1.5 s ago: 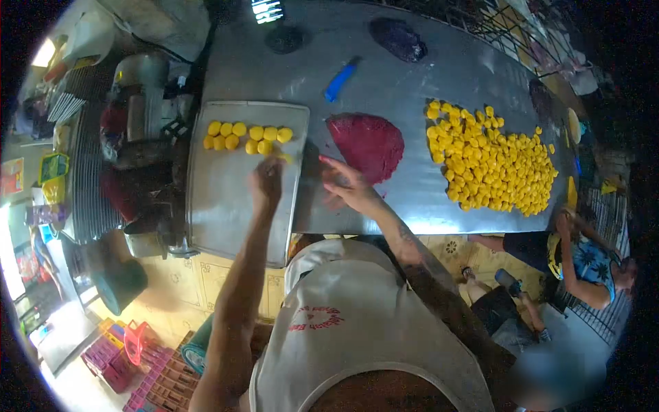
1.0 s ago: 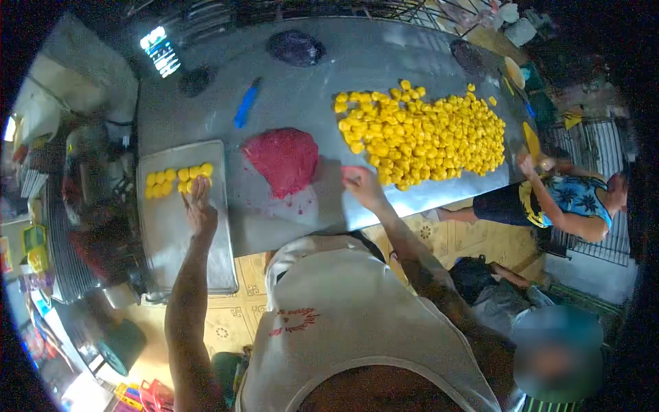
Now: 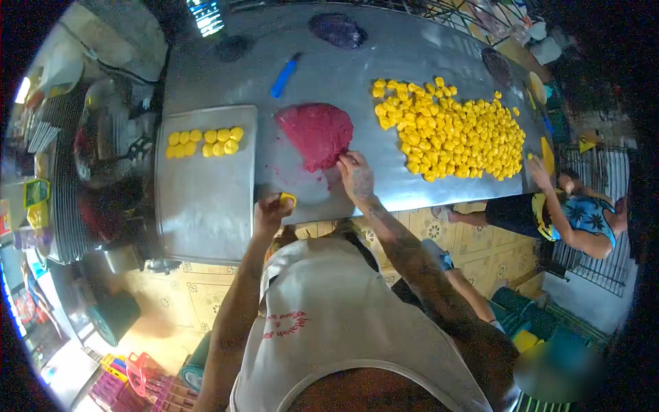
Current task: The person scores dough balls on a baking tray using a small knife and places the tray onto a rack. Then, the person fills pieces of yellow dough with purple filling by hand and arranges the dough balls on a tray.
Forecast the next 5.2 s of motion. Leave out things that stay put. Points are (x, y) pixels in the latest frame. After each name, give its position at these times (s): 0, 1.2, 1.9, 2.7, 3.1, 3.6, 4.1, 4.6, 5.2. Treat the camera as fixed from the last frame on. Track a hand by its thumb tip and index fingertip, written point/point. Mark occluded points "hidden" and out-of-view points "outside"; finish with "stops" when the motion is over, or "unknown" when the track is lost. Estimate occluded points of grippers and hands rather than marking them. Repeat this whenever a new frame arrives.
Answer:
yellow dough ball: (287, 200) (321, 180) (334, 185) (330, 193) (241, 204) (178, 182) (172, 186) stops
yellow dough ball: hidden hidden hidden hidden hidden hidden (401, 124) (351, 178) (283, 209)
left hand: (289, 200)/(289, 200) (316, 179)/(315, 177) (332, 190)/(329, 186) (313, 198)/(312, 186) (234, 207)/(234, 201) (184, 201)/(175, 187) (239, 201)/(239, 191) (339, 184)/(339, 177) (283, 211)/(284, 211)
right hand: (340, 164)/(342, 157) (339, 180)/(335, 173) (348, 185)/(343, 179) (337, 189)/(337, 186) (253, 205)/(250, 185) (326, 203)/(332, 184) (397, 128)/(401, 116) (355, 179)/(351, 172) (334, 169)/(336, 163)

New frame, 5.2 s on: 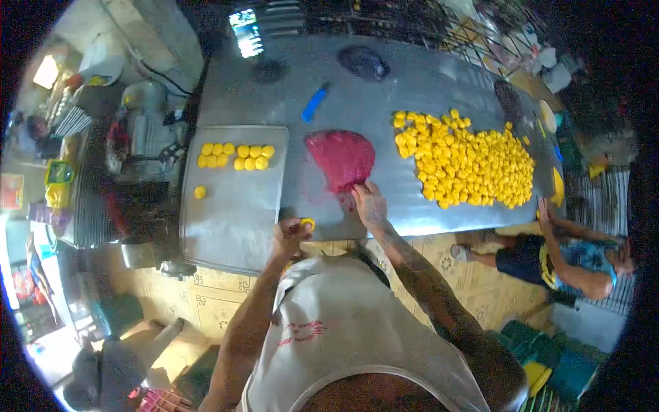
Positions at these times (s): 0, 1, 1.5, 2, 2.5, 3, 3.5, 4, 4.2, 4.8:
yellow dough ball: (307, 224) (315, 215) (311, 221) (359, 224) (315, 212) (227, 214) (198, 206) stops
yellow dough ball: hidden hidden hidden hidden hidden hidden hidden (413, 149) (395, 159) (299, 227)
left hand: (307, 225)/(308, 226) (316, 229)/(313, 220) (307, 221)/(309, 216) (352, 229)/(352, 226) (302, 215)/(291, 207) (222, 218)/(223, 214) (201, 213)/(197, 201) (290, 225)/(290, 216) (335, 216)/(335, 208) (302, 230)/(299, 228)
right hand: (356, 192)/(358, 186) (326, 218)/(320, 206) (320, 228)/(315, 218) (361, 221)/(360, 215) (321, 209)/(317, 205) (237, 214)/(231, 208) (346, 216)/(345, 208) (410, 152)/(411, 145) (395, 159)/(395, 156) (349, 193)/(353, 185)

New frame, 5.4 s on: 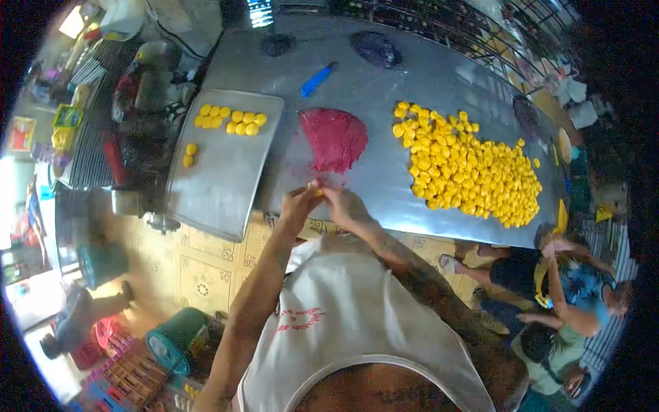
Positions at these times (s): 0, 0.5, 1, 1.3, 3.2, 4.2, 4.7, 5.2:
yellow dough ball: (315, 188) (310, 184) (295, 187) (322, 192) (200, 151) stops
yellow dough ball: hidden hidden hidden hidden (406, 142) (284, 208) (311, 201) (308, 187)
left hand: (318, 189)/(320, 190) (304, 191)/(306, 189) (283, 189)/(283, 185) (311, 197)/(314, 193) (246, 180)/(249, 169) (269, 204)/(272, 204) (310, 199)/(310, 199) (309, 186)/(309, 186)
right hand: (325, 197)/(320, 191) (321, 184)/(322, 171) (295, 192)/(293, 178) (323, 195)/(324, 184) (412, 144)/(417, 145) (338, 165)/(344, 166) (334, 192)/(330, 189) (322, 210)/(313, 187)

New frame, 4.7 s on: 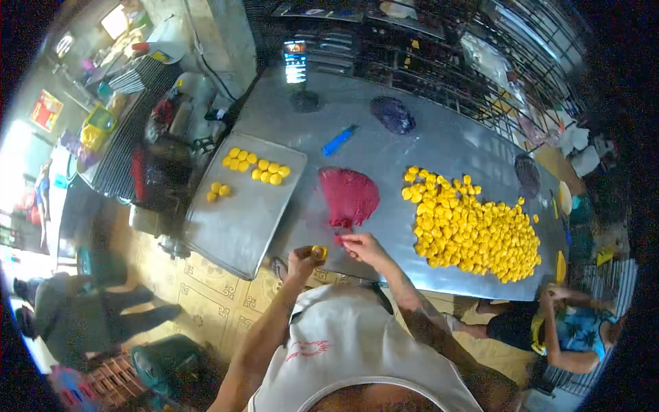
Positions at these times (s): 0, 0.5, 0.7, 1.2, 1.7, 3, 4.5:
yellow dough ball: (320, 252) (320, 239) (318, 229) (329, 241) (349, 251) (228, 201) (223, 211)
left hand: (323, 250)/(322, 249) (323, 237)/(323, 238) (305, 230)/(308, 230) (318, 244)/(320, 238) (350, 256)/(352, 252) (205, 197)/(208, 192) (244, 330)/(245, 328)
right hand: (344, 245)/(341, 243) (334, 260)/(328, 239) (319, 251)/(320, 233) (330, 241)/(330, 235) (357, 253)/(358, 243) (271, 239)/(272, 226) (300, 76)/(312, 61)

